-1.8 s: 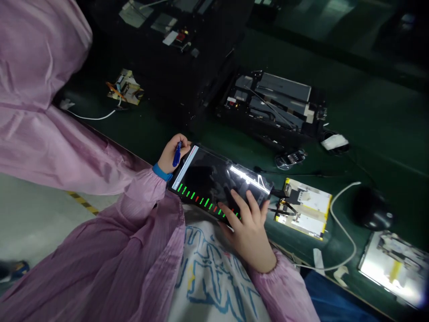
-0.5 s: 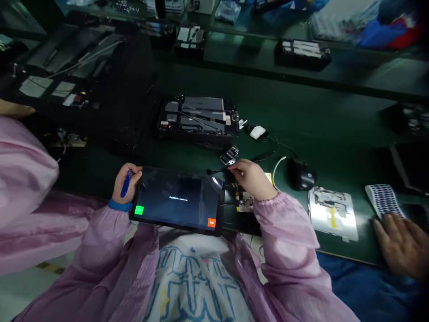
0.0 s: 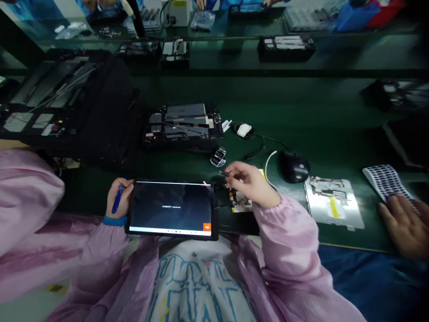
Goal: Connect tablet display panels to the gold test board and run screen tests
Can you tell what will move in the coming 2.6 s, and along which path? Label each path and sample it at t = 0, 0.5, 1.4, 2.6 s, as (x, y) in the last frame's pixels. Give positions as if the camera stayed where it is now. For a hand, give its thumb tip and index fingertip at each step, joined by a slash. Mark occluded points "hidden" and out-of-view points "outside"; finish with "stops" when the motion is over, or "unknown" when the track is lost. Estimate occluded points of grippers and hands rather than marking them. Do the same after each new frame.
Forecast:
black adapter cable: (240, 163) (234, 176) (236, 176) (230, 176)
right hand: (222, 179)/(219, 176) (221, 209)/(219, 206) (218, 212)/(217, 211) (215, 209)/(213, 208)

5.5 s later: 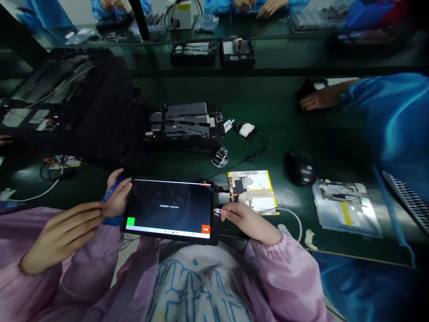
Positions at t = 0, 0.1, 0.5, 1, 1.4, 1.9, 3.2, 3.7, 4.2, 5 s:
blue pen: (112, 190) (77, 201) hidden hidden hidden hidden hidden hidden hidden hidden
white charging cable: (290, 212) (289, 211) (290, 211) (288, 215) (289, 216) (286, 217) (278, 218) (281, 211) (283, 206) (283, 206)
right hand: (220, 209)/(222, 221) (220, 210)/(222, 221) (219, 209)/(222, 221) (216, 213)/(222, 224) (215, 215)/(221, 221) (213, 219)/(214, 213) (214, 217)/(211, 214) (233, 203)/(237, 187) (135, 273)/(127, 239) (183, 246)/(178, 235)

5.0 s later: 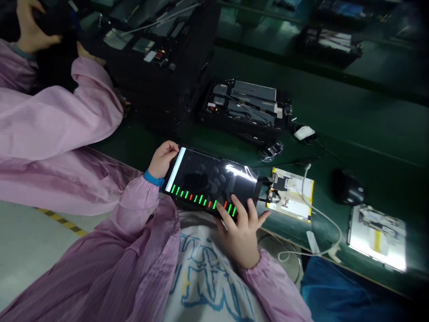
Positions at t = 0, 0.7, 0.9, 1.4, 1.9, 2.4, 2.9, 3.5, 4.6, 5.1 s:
tablet display panel with silver back: (212, 184) (213, 182) (216, 179) (215, 176) (212, 181) (212, 180) (214, 180) (214, 179) (208, 179) (206, 180)
left hand: (179, 153)/(177, 151) (179, 148)/(176, 141) (179, 147)/(175, 138) (179, 144)/(176, 141) (182, 147)/(183, 144) (181, 147)/(183, 144) (182, 147)/(184, 144) (182, 147)/(184, 144) (182, 144)/(182, 142) (179, 146)/(180, 142)
right hand: (216, 216)/(216, 206) (252, 207)/(266, 187) (251, 204)/(262, 184) (251, 199)/(260, 182) (248, 201)/(260, 188) (250, 201)/(259, 186) (250, 201)/(259, 185) (243, 206)/(259, 183) (281, 182)/(289, 170) (281, 189)/(270, 183)

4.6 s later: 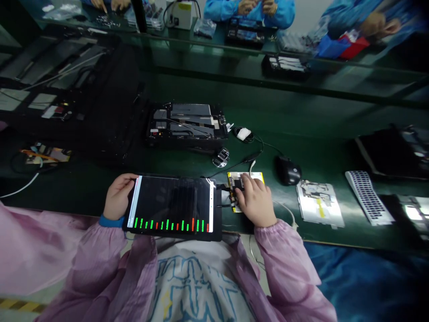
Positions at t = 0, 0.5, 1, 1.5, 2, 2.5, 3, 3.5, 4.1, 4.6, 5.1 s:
tablet display panel with silver back: (173, 207) (171, 208) (166, 205) (167, 206) (165, 207) (165, 207) (167, 206) (169, 206) (168, 216) (181, 218) (180, 215)
right hand: (237, 189)/(240, 176) (240, 195)/(229, 192) (239, 193)/(231, 189) (235, 191)/(230, 190) (237, 190)/(230, 192) (237, 190)/(231, 191) (236, 188)/(233, 188) (235, 190)/(234, 190) (213, 220)/(221, 223) (232, 218)/(219, 209) (219, 214)/(214, 199)

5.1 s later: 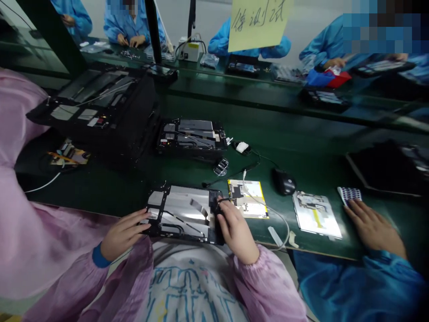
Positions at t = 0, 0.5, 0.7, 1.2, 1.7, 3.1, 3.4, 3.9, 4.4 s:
tablet display panel with silver back: (184, 215) (183, 213) (182, 211) (181, 208) (184, 211) (177, 214) (178, 214) (178, 214) (174, 216)
stack of black-framed display panels: (191, 137) (191, 137) (191, 137) (191, 137) (191, 137) (191, 137) (187, 141) (185, 139) (198, 156)
left hand: (140, 229)/(151, 227) (144, 230)/(152, 227) (145, 231)/(152, 225) (145, 229)/(153, 221) (148, 230)/(153, 224) (150, 232)/(147, 216) (149, 235)/(145, 217) (149, 234)/(146, 217) (131, 227)/(133, 205)
right hand: (219, 216)/(215, 202) (239, 201)/(234, 197) (238, 198)/(231, 197) (240, 199)/(230, 195) (234, 201)/(232, 203) (209, 159)/(214, 148) (210, 140)/(213, 140) (211, 133)/(209, 136) (232, 158)/(231, 155)

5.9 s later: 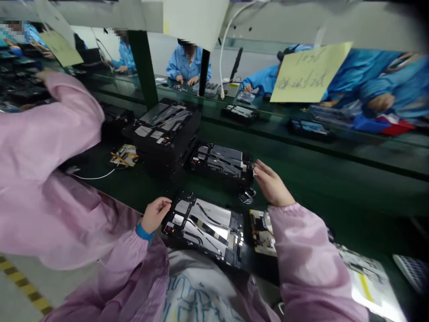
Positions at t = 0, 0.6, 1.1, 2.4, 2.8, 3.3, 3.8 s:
tablet display panel with silver back: (203, 229) (205, 224) (207, 231) (210, 223) stops
blue pen: hidden hidden (39, 169) (163, 188) (199, 254) (210, 219) (233, 236)
left hand: (171, 205)/(172, 204) (172, 204)/(173, 204) (174, 208)/(173, 209) (161, 190)/(161, 191) (216, 247)/(209, 244) (229, 228)/(219, 229) (234, 247)/(230, 248)
right hand: (253, 169)/(255, 163) (252, 196)/(254, 188) (255, 199)/(260, 190) (267, 212)/(267, 202) (221, 245)/(216, 242) (265, 229)/(261, 244) (263, 235)/(254, 242)

